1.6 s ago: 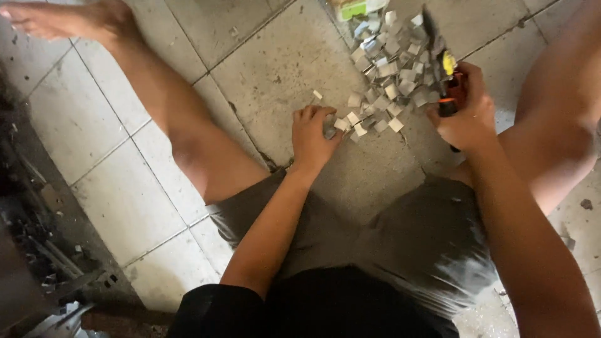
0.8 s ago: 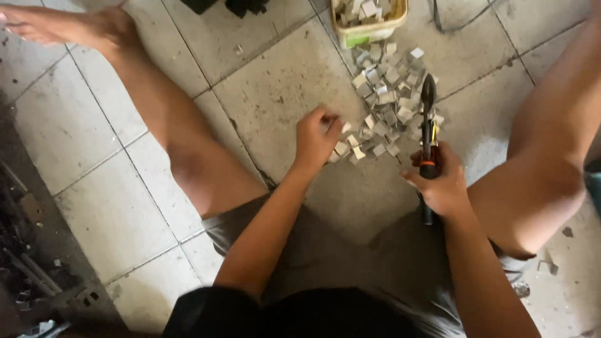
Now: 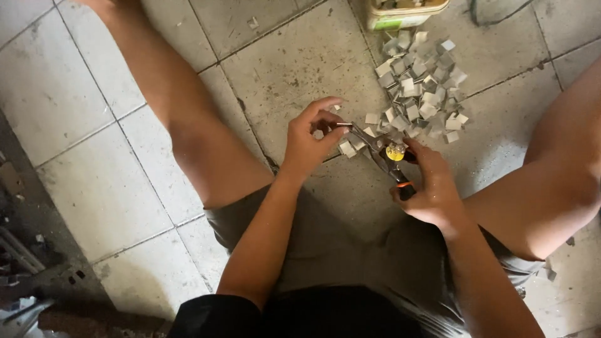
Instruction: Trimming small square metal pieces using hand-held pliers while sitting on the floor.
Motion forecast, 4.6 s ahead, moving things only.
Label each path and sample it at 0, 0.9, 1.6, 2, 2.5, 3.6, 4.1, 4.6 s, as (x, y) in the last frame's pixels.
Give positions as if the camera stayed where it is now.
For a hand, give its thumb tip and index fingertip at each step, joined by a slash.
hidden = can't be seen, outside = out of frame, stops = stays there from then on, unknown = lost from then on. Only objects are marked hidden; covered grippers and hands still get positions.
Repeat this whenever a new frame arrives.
tin snips with black and orange handles: (388, 161) (386, 168) (423, 140) (430, 145) (425, 147) (412, 147) (389, 161) (382, 165)
small square metal piece: (344, 124) (338, 143) (356, 56) hidden hidden hidden hidden hidden
small square metal piece: hidden hidden hidden hidden (342, 148) (352, 150) (340, 123) (339, 128)
left hand: (345, 128)/(339, 100) (337, 145)/(337, 109) (347, 53)/(348, 46) (365, 8)/(361, 7) (350, 154)/(348, 140) (353, 158)/(353, 140) (342, 128)/(341, 122) (335, 133)/(333, 125)
right hand: (396, 190)/(404, 139) (397, 180)/(396, 154) (401, 171)/(424, 147) (410, 174)/(429, 146) (405, 176)/(425, 146) (398, 179)/(411, 147) (385, 191)/(396, 148) (374, 195)/(386, 143)

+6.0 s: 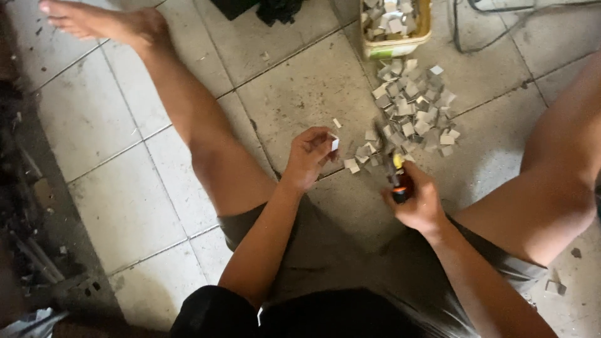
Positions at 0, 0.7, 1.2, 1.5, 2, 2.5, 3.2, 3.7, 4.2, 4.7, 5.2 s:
tin snips with black and orange handles: (395, 170) (393, 173) (434, 168) (429, 175) (432, 177) (407, 178) (387, 186) (389, 186) (388, 191) (400, 176) (435, 166)
small square metal piece: (334, 144) (329, 127) (347, 142) (393, 47) hidden hidden hidden hidden hidden hidden hidden
small square metal piece: hidden hidden hidden hidden hidden (348, 146) (335, 163) (338, 168) (341, 169) (349, 129) hidden
left hand: (332, 143)/(331, 135) (333, 128)/(325, 127) (350, 139)/(344, 135) (389, 53)/(387, 42) (337, 155)/(333, 133) (348, 146)/(347, 142) (339, 164)/(334, 164) (341, 167)/(335, 165) (344, 169)/(339, 165) (351, 127)/(340, 128) (380, 58)/(385, 35)
right hand: (386, 190)/(395, 171) (386, 202)/(394, 170) (403, 189)/(416, 171) (416, 188)/(413, 173) (405, 201)/(416, 178) (394, 209)/(403, 187) (399, 208)/(394, 172) (403, 209)/(388, 166) (399, 203)/(389, 180) (399, 196)/(400, 169) (416, 181)/(420, 170)

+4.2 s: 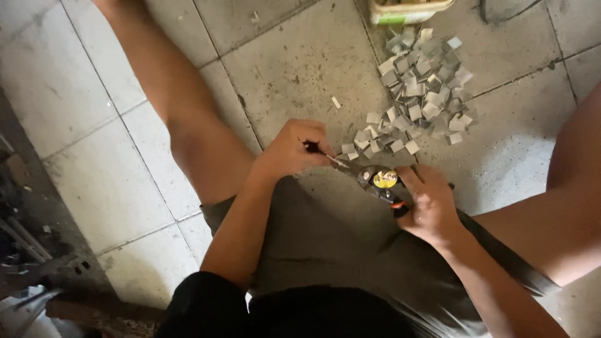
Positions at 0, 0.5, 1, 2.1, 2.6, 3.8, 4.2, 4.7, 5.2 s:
tin snips with black and orange handles: (385, 184) (400, 169) (440, 162) (401, 147) (391, 175) (449, 167) (493, 182) (530, 169) (429, 224)
small square metal piece: (334, 161) (346, 118) hidden hidden hidden hidden hidden hidden hidden
small square metal piece: hidden hidden hidden (339, 121) (333, 119) (375, 140) (390, 136) hidden hidden
left hand: (338, 161)/(332, 156) (348, 116)/(335, 116) (390, 28)/outside (343, 124)/(342, 118) (329, 119)/(339, 117) (371, 140)/(363, 107) (387, 138)/(380, 112) (406, 103)/(411, 76) (443, 142)/(439, 142)
right hand: (396, 197)/(387, 173) (396, 191)/(400, 162) (417, 176)/(423, 165) (388, 166)/(401, 149) (381, 195)/(402, 163) (477, 186)/(504, 132) (466, 200)/(487, 173) (429, 165)/(438, 167) (435, 250)/(447, 212)

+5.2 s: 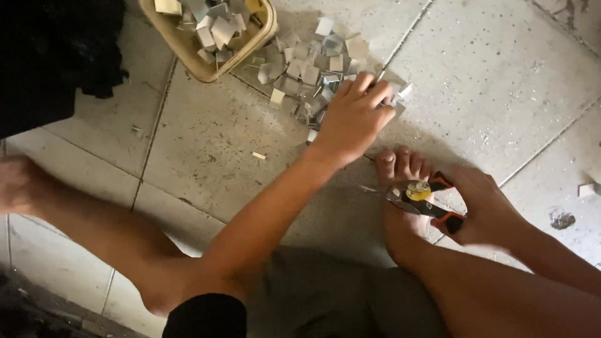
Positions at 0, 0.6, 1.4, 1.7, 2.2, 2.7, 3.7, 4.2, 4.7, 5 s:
tin snips with black and orange handles: (421, 198) (496, 164) (411, 150) (435, 100) (423, 163) (416, 138) (416, 131) (422, 133) (417, 132) (415, 133)
small square metal piece: (390, 100) (332, 168) (291, 198) (204, 38) hidden hidden hidden hidden hidden hidden
small square metal piece: hidden hidden hidden hidden (306, 136) (297, 143) (249, 120) hidden hidden hidden
left hand: (383, 114)/(378, 116) (326, 179)/(316, 171) (295, 201)/(280, 197) (221, 52)/(196, 44) (306, 144)/(302, 135) (304, 158)/(292, 150) (275, 125)/(272, 124) outside outside outside
right hand: (441, 222)/(433, 178) (510, 209)/(497, 165) (460, 162)/(438, 131) (467, 148)/(466, 86) (457, 197)/(450, 152) (444, 182)/(442, 123) (441, 172)/(442, 118) (432, 175)/(442, 125) (428, 175)/(438, 128) (428, 176)/(438, 129)

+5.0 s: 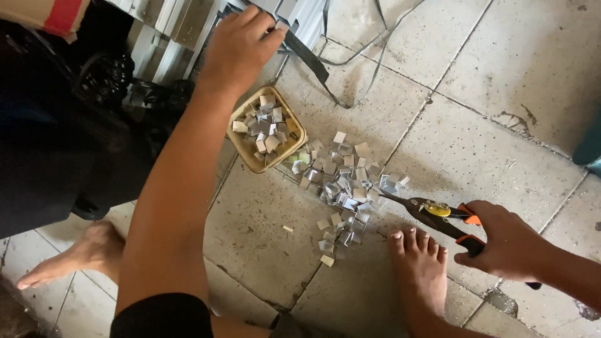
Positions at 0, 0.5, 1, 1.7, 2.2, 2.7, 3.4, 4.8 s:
tin snips with black and orange handles: (439, 218) (440, 217) (440, 217) (441, 219) (439, 220) (435, 220) (419, 219) (394, 244)
small square metal piece: hidden hidden hidden hidden hidden hidden (351, 9) (321, 240)
left hand: (270, 36)/(282, 25) (265, 28)/(275, 25) (267, 26)/(272, 23) (269, 19)/(274, 23) (269, 47)/(273, 52) (307, 3)/(323, 7) (356, 21)/(362, 0) (319, 242)/(297, 224)
right hand: (459, 261)/(461, 215) (460, 262)/(463, 211) (459, 263)/(463, 212) (461, 266)/(465, 215) (462, 263)/(463, 212) (457, 263)/(459, 213) (441, 255)/(440, 212) (420, 285)/(415, 229)

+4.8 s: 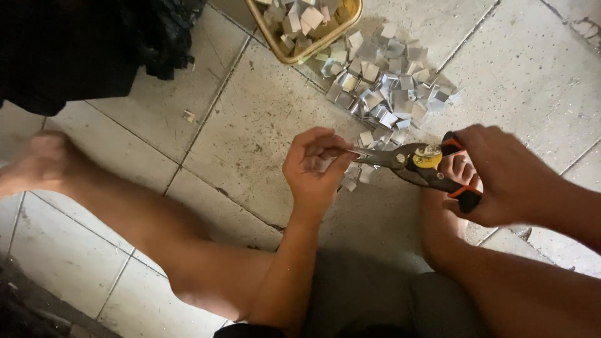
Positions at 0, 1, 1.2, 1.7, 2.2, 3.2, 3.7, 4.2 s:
tin snips with black and orange handles: (424, 166) (447, 188) (459, 171) (435, 177) (429, 168) (436, 160) (448, 151) (439, 145)
small square metal piece: hidden hidden (348, 168) (351, 166) (351, 164) (363, 156) (367, 168) (365, 158)
left hand: (351, 157)/(329, 133) (349, 167)/(346, 151) (346, 181)/(348, 163) (345, 172)/(348, 161) (342, 170)/(348, 157) (364, 164)/(355, 150) (361, 172)/(356, 166) (357, 167)/(352, 162)
right hand: (448, 207)/(451, 151) (459, 220)/(455, 167) (465, 211)/(465, 161) (446, 214)/(434, 165) (445, 208)/(434, 158) (464, 180)/(467, 133) (494, 146)/(497, 115) (491, 138)/(494, 116)

